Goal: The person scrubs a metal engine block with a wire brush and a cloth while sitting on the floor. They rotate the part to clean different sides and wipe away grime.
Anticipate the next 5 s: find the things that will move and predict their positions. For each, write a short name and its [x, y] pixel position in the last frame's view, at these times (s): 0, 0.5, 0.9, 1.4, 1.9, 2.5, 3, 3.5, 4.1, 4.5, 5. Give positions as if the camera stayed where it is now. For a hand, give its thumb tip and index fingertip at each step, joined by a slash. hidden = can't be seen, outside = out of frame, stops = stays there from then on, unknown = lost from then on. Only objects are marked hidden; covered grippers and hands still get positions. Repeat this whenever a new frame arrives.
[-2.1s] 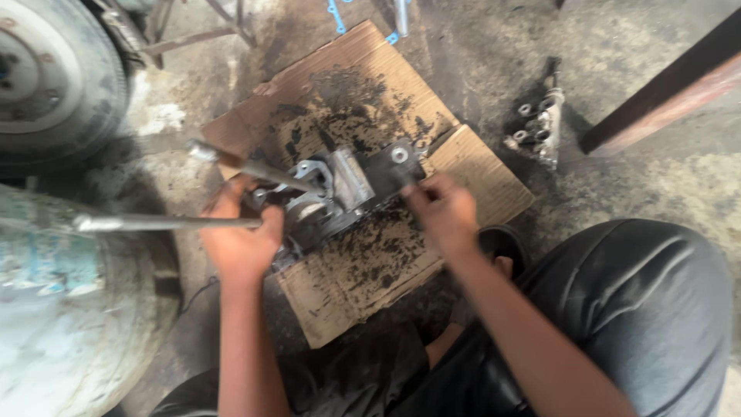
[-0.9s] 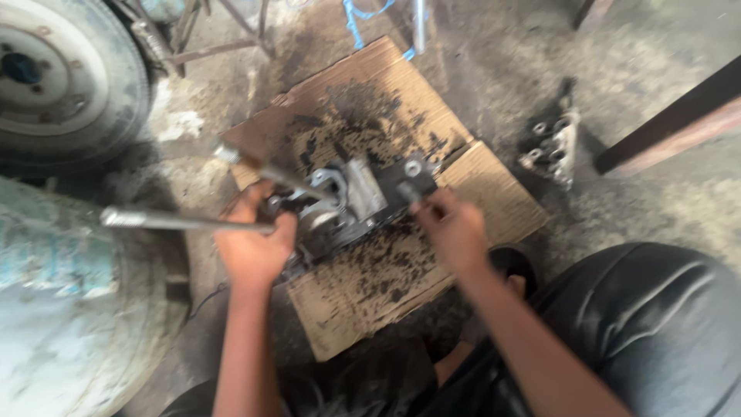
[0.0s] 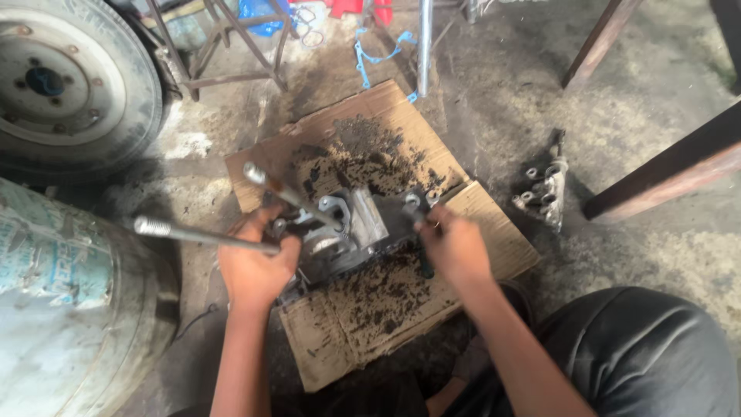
flat metal scraper blade: [418, 215] [415, 215] [411, 236] [410, 239] [410, 237] [414, 243] [398, 238] [495, 174] [468, 214] [463, 218] [486, 194]
left hand: [287, 238]/[279, 209] [289, 235]/[280, 209] [291, 232]/[282, 206] [292, 233]/[283, 207] [290, 234]/[284, 209] [289, 235]/[281, 211] [286, 234]/[279, 209] [282, 225]/[271, 201] [282, 220]/[274, 199] [284, 226]/[276, 203] [286, 234]/[280, 210]
right hand: [411, 236]/[418, 238] [413, 232]/[420, 237] [401, 236]/[406, 246] [400, 236]/[406, 244] [399, 235]/[403, 240] [409, 239]/[411, 238] [400, 243]/[407, 247] [493, 182]/[507, 185] [478, 192]/[461, 194] [472, 195]/[457, 223] [468, 200]/[472, 213]

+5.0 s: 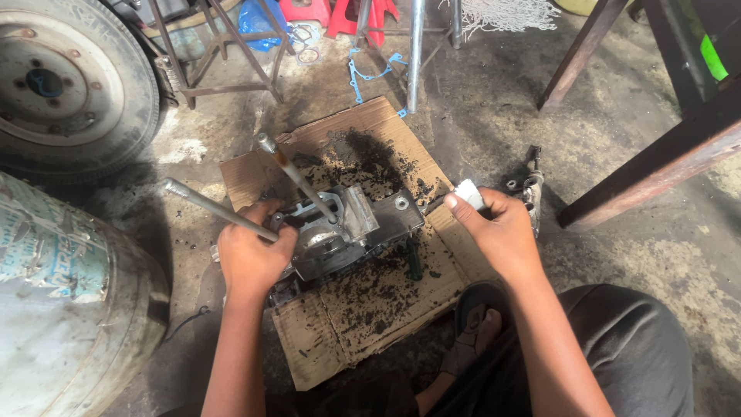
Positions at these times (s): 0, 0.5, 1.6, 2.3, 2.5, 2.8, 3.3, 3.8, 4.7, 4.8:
metal engine block with two long studs: [330, 237] [333, 236] [327, 233] [331, 233] [334, 232] [343, 240] [334, 257] [315, 244] stops
flat metal scraper blade: [469, 196] [490, 191] [477, 207] [489, 194] [464, 202] [481, 186] [477, 238] [433, 241] [436, 245] [441, 234]
left hand: [284, 228]/[279, 207] [288, 229]/[280, 205] [275, 177]/[190, 150] [378, 152]/[297, 108] [345, 158]/[252, 124] [346, 184]/[257, 157] [344, 190]/[283, 186] [329, 166]/[267, 165] [336, 164]/[268, 159] [337, 166]/[269, 164]
right hand: [453, 200]/[456, 213] [471, 191]/[477, 213] [458, 214]/[484, 207] [482, 194]/[494, 195] [469, 202]/[470, 198] [484, 192]/[486, 200] [468, 246]/[484, 249] [435, 243]/[436, 245] [426, 255]/[458, 262] [431, 236]/[458, 248]

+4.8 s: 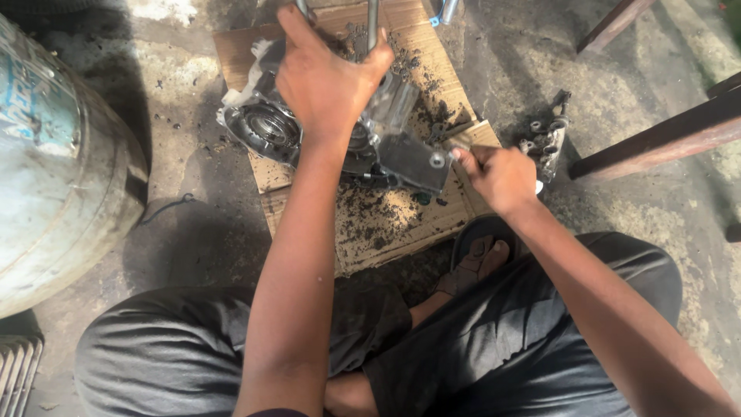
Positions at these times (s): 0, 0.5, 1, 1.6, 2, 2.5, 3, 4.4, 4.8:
metal engine block with two long studs: [333, 132] [333, 121] [337, 118] [336, 130] [339, 128] [343, 126] [343, 127] [338, 122] [346, 127]
flat metal scraper blade: [463, 154] [458, 155] [458, 178] [467, 148] [463, 158] [457, 182] [469, 171] [463, 159] [479, 147]
left hand: [382, 36]/[300, 10] [379, 30]/[304, 13] [382, 32]/[304, 17] [377, 41]/[300, 24] [383, 45]/[304, 22] [384, 42]/[306, 11] [387, 42]/[319, 23] [381, 32]/[304, 16] [388, 35]/[306, 17]
right hand: [453, 154]/[475, 174] [447, 165]/[477, 177] [447, 185]/[483, 193] [454, 151]/[482, 169] [449, 161]/[479, 172] [442, 186]/[467, 196] [450, 177]/[478, 191] [463, 164]/[457, 161] [487, 145]/[479, 169]

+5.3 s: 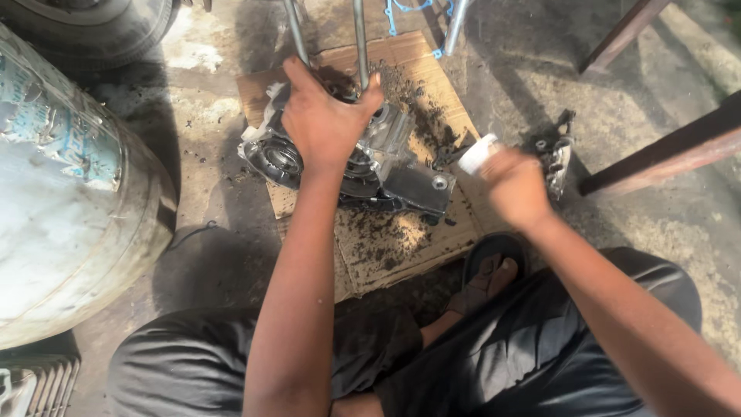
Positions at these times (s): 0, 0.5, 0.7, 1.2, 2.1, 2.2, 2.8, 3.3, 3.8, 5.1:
metal engine block with two long studs: [345, 158] [339, 162] [341, 159] [337, 166] [338, 165] [341, 172] [333, 165] [344, 157] [339, 153] [352, 149]
flat metal scraper blade: [478, 155] [463, 169] [451, 189] [504, 145] [475, 155] [521, 143] [446, 193] [509, 151] [469, 175] [437, 206]
left hand: [374, 85]/[302, 70] [370, 84]/[306, 72] [375, 81]/[304, 68] [371, 85]/[297, 71] [373, 87]/[303, 72] [375, 89]/[307, 72] [408, 82]/[347, 61] [409, 66]/[342, 48] [427, 76]/[367, 58] [412, 90]/[405, 42]
right hand: [488, 160]/[484, 175] [466, 173]/[468, 187] [455, 190]/[465, 203] [478, 165]/[475, 172] [481, 158]/[471, 163] [510, 142]/[494, 158] [459, 215]/[455, 211] [508, 151]/[502, 165] [470, 180]/[474, 191] [452, 214]/[434, 198]

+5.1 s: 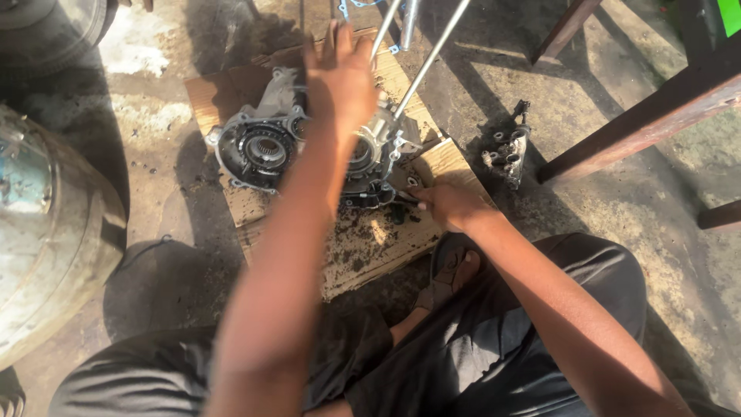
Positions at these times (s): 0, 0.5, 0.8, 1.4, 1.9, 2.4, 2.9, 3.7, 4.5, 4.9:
flat metal scraper blade: [410, 198] [411, 182] [410, 178] [405, 175] [408, 177] [406, 181] [407, 183] [410, 187] [404, 172] [405, 175]
left hand: [374, 81]/[363, 32] [367, 90]/[355, 88] [366, 88]/[356, 83] [366, 88]/[353, 80] [362, 90]/[349, 88] [364, 89]/[352, 89] [364, 91]/[350, 92] [368, 91]/[356, 89] [369, 92]/[351, 94] [373, 91]/[358, 89]
right hand: [426, 205]/[407, 190] [420, 188]/[407, 176] [413, 180]/[409, 181] [418, 184]/[402, 175] [406, 183]/[403, 182] [419, 185]/[409, 179] [413, 181]/[409, 180] [412, 189]/[408, 183] [416, 180]/[410, 173] [416, 182]/[413, 175]

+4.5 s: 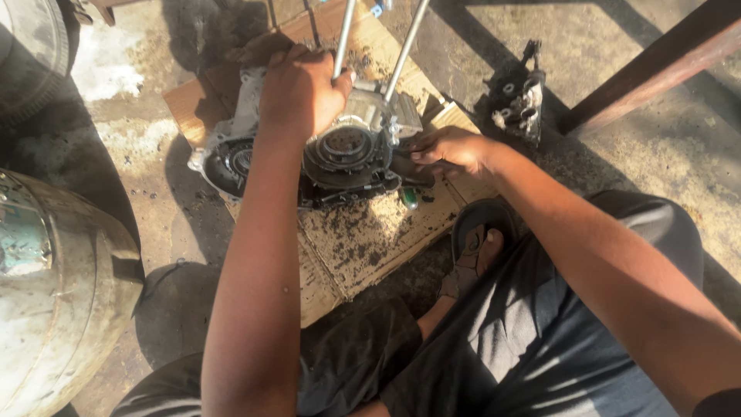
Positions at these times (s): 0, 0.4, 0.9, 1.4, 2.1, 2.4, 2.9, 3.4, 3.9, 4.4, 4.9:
metal engine block with two long studs: [303, 144] [309, 146] [306, 142] [299, 133] [292, 153] [267, 165] [266, 176] [277, 182] [290, 177] [304, 181] [311, 177]
flat metal scraper blade: [408, 153] [410, 155] [434, 174] [426, 177] [456, 132] [446, 125] [435, 136] [420, 130] [418, 122] [441, 108] [407, 135]
left hand: [347, 76]/[329, 81] [351, 75]/[336, 74] [349, 74]/[328, 75] [343, 66]/[326, 72] [315, 70]/[286, 31] [214, 107]/[176, 104] [223, 141]/[195, 115] [234, 156]/[220, 126] [253, 157]/[241, 117] [269, 161]/[249, 113] [277, 163]/[252, 134]
right hand: [421, 160]/[415, 152] [422, 162]/[419, 153] [422, 166]/[418, 160] [429, 174]/[427, 170] [454, 139]/[454, 127] [450, 135]/[447, 120] [447, 154]/[433, 130] [427, 141]/[422, 123] [427, 133]/[425, 114] [452, 129]/[448, 122] [422, 155]/[422, 145]

